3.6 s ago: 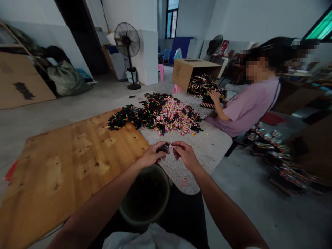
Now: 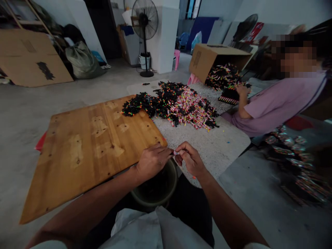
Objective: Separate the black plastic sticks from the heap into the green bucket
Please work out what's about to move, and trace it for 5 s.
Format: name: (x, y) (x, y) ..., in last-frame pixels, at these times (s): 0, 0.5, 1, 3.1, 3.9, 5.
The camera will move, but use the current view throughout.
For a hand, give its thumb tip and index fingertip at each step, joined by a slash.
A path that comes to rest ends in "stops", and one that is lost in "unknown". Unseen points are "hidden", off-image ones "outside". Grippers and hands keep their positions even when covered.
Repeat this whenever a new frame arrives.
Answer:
bunch of black plastic sticks: hidden hidden (175, 119) (164, 142) (162, 117) (162, 139)
bunch of pink patterned sticks: hidden hidden hidden (177, 153) hidden (174, 145)
left hand: (172, 156)/(172, 155) (172, 147)/(173, 148) (178, 124)/(176, 122) (176, 147)/(173, 149) (169, 121)/(168, 118) (159, 135)/(161, 135)
right hand: (179, 152)/(176, 154) (192, 131)/(190, 131) (185, 126)/(186, 125) (177, 156)/(176, 156) (181, 152)/(182, 151) (174, 146)/(174, 145)

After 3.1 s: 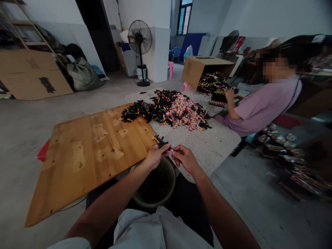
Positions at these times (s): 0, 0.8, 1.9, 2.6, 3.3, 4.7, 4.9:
bunch of black plastic sticks: (160, 142) (159, 121) (159, 140) (158, 140) (155, 140) (158, 141) (165, 147)
bunch of pink patterned sticks: (172, 150) hidden (169, 144) (168, 144) (169, 147) (167, 151) hidden
left hand: (171, 145)/(169, 148) (165, 124)/(164, 121) (156, 136)/(157, 136) (156, 138)/(157, 139) (162, 141)/(156, 141) (167, 149)/(163, 145) (161, 154)/(160, 152)
right hand: (172, 153)/(172, 154) (177, 152)/(179, 151) (169, 144)/(169, 143) (170, 144)/(171, 144) (169, 147)/(168, 146) (167, 151)/(167, 152) (172, 155)/(172, 156)

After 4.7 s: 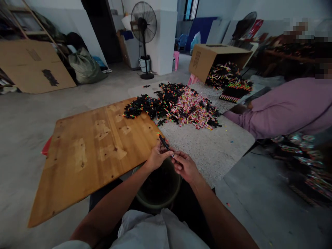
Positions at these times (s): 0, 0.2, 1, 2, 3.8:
bunch of black plastic sticks: (164, 142) (171, 148) hidden hidden hidden
bunch of black plastic sticks: hidden hidden hidden (145, 135) (157, 161)
bunch of pink patterned sticks: hidden hidden hidden (157, 129) (167, 151)
left hand: (174, 152)/(169, 146) (167, 157)/(165, 153) unknown
right hand: (174, 155)/(173, 154) (179, 157)/(178, 159) (171, 123)/(168, 120) (160, 127)/(161, 129) (168, 142)/(167, 144)

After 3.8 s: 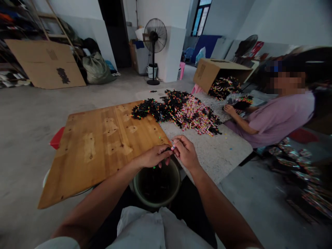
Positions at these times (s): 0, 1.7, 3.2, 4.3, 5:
pile of black sticks with colored tips: (147, 110) (159, 118) (168, 126) stops
bunch of black plastic sticks: hidden hidden (187, 136) (168, 140) (168, 141)
left hand: (174, 152)/(173, 156) (161, 109)/(161, 110) (188, 139)/(188, 137) (164, 124)/(165, 134) (164, 125)/(165, 135)
right hand: (174, 139)/(173, 142) (186, 143)/(186, 147) unknown

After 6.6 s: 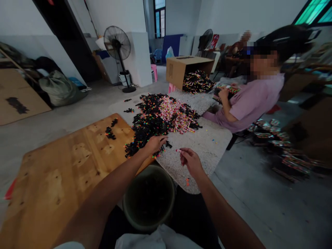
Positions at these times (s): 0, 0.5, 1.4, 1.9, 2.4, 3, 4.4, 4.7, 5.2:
bunch of black plastic sticks: (164, 145) (159, 165) (153, 178) (150, 181) (151, 182) hidden hidden hidden hidden
bunch of pink patterned sticks: (179, 151) (170, 155) (168, 162) (163, 164) hidden hidden hidden hidden hidden
bunch of black plastic sticks: hidden hidden hidden hidden hidden hidden (172, 155) (164, 159) (164, 159)
bunch of pink patterned sticks: hidden hidden hidden hidden hidden hidden (186, 155) (181, 159) (176, 161)
left hand: (167, 140)/(169, 141) (172, 162)/(174, 156) (172, 175)/(168, 177) (170, 179)/(163, 182) (166, 179)/(163, 179) (161, 165)/(163, 163) (176, 157)/(180, 155) (174, 161)/(173, 159) (174, 164)/(174, 159)
right hand: (181, 151)/(180, 150) (172, 155)/(171, 155) (167, 156)/(168, 157) (161, 160)/(162, 161) unknown

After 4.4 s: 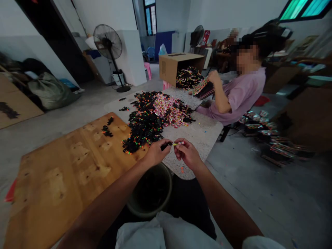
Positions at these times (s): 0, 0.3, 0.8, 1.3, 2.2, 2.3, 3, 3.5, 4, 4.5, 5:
bunch of black plastic sticks: (165, 145) (158, 149) (158, 148) (160, 152) (159, 161) (157, 163) (150, 185) hidden hidden hidden hidden
bunch of pink patterned sticks: (178, 144) (173, 147) (169, 150) (173, 154) (170, 157) (168, 159) hidden hidden hidden hidden hidden
bunch of black plastic sticks: hidden hidden hidden hidden hidden hidden hidden (155, 136) (157, 133) (150, 142) (145, 143)
bunch of pink patterned sticks: hidden hidden hidden hidden hidden hidden hidden hidden (174, 138) (163, 149) (156, 156)
left hand: (170, 146)/(173, 145) (167, 150)/(166, 148) (167, 151)/(167, 148) (167, 156)/(169, 154) (165, 163)/(164, 166) (163, 165)/(163, 168) (151, 185)/(152, 183) (157, 144)/(161, 139) (162, 134)/(162, 136) (153, 136)/(152, 135) (141, 135)/(140, 133)
right hand: (176, 146)/(176, 143) (171, 147)/(172, 148) (167, 156)/(170, 155) (168, 157)/(169, 158) (164, 162)/(169, 165) (161, 163)/(166, 167) (170, 140)/(171, 141) (173, 129)/(173, 129) (175, 138)/(176, 138) (164, 150)/(166, 147) (157, 157)/(159, 154)

